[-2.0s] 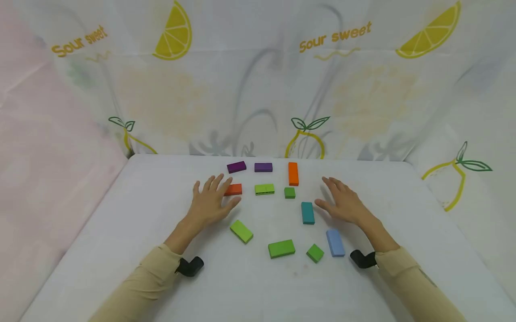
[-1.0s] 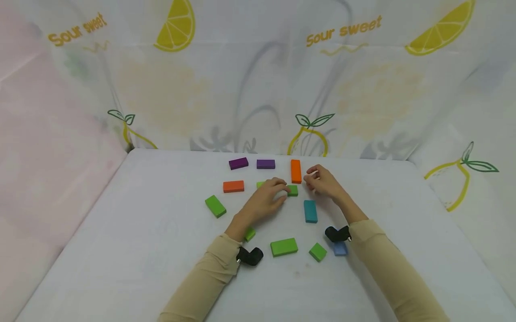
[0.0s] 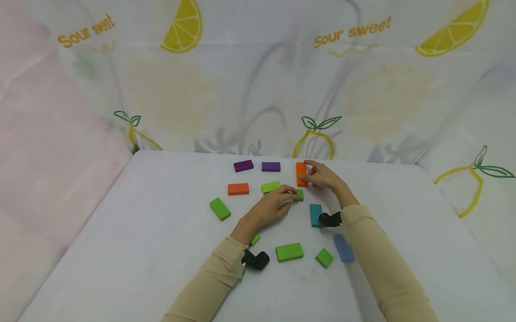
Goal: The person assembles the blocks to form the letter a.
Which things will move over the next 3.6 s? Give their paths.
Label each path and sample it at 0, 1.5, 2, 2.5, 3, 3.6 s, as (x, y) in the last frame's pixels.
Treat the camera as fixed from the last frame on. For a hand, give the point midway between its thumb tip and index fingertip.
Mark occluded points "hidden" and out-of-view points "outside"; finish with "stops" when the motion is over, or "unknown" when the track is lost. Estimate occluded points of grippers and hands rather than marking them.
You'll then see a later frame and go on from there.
left hand: (291, 202) (292, 203) (294, 204) (294, 204) (288, 190) (273, 188)
right hand: (298, 169) (294, 175) (296, 175) (297, 180) (298, 186) (297, 188)

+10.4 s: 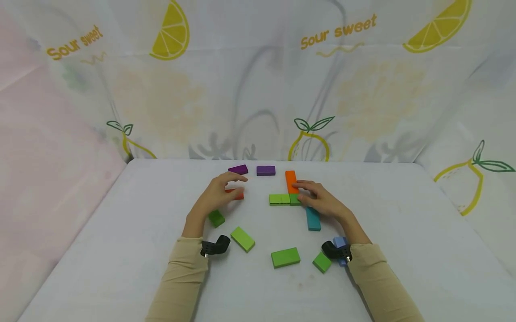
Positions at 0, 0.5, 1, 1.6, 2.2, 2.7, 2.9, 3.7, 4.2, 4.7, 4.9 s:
red-orange block: (234, 194) (233, 194) (233, 193) (233, 193) (234, 194) (237, 195) (239, 195) (247, 197) (251, 198) (256, 199) (257, 199)
left hand: (239, 186) (233, 192) (233, 194) (233, 194) (234, 194) (238, 195) (239, 195) (248, 197) (252, 199) (257, 201) (258, 202)

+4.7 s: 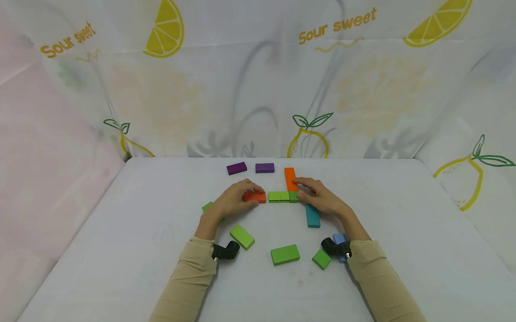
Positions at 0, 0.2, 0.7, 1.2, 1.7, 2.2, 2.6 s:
left hand: (256, 198) (257, 199) (259, 199) (260, 199) (260, 198) (261, 197) (259, 183)

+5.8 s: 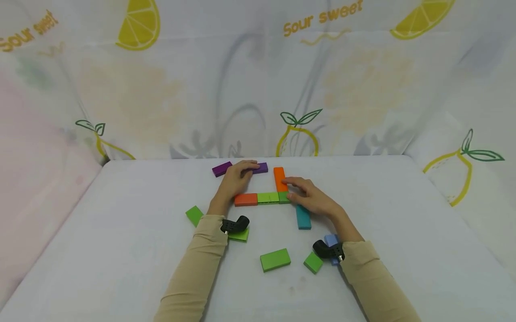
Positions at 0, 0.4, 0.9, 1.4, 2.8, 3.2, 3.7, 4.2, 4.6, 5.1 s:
left hand: (251, 169) (251, 169) (253, 170) (253, 171) (255, 171) (255, 171) (256, 171) (248, 162) (231, 161) (223, 163)

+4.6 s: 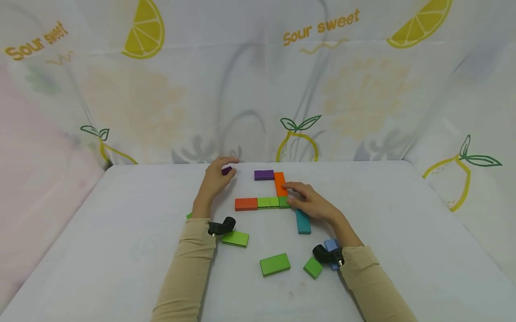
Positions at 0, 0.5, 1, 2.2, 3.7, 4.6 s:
dark plum block: (226, 171) (225, 172) (226, 172) (226, 172) (232, 171) (238, 173)

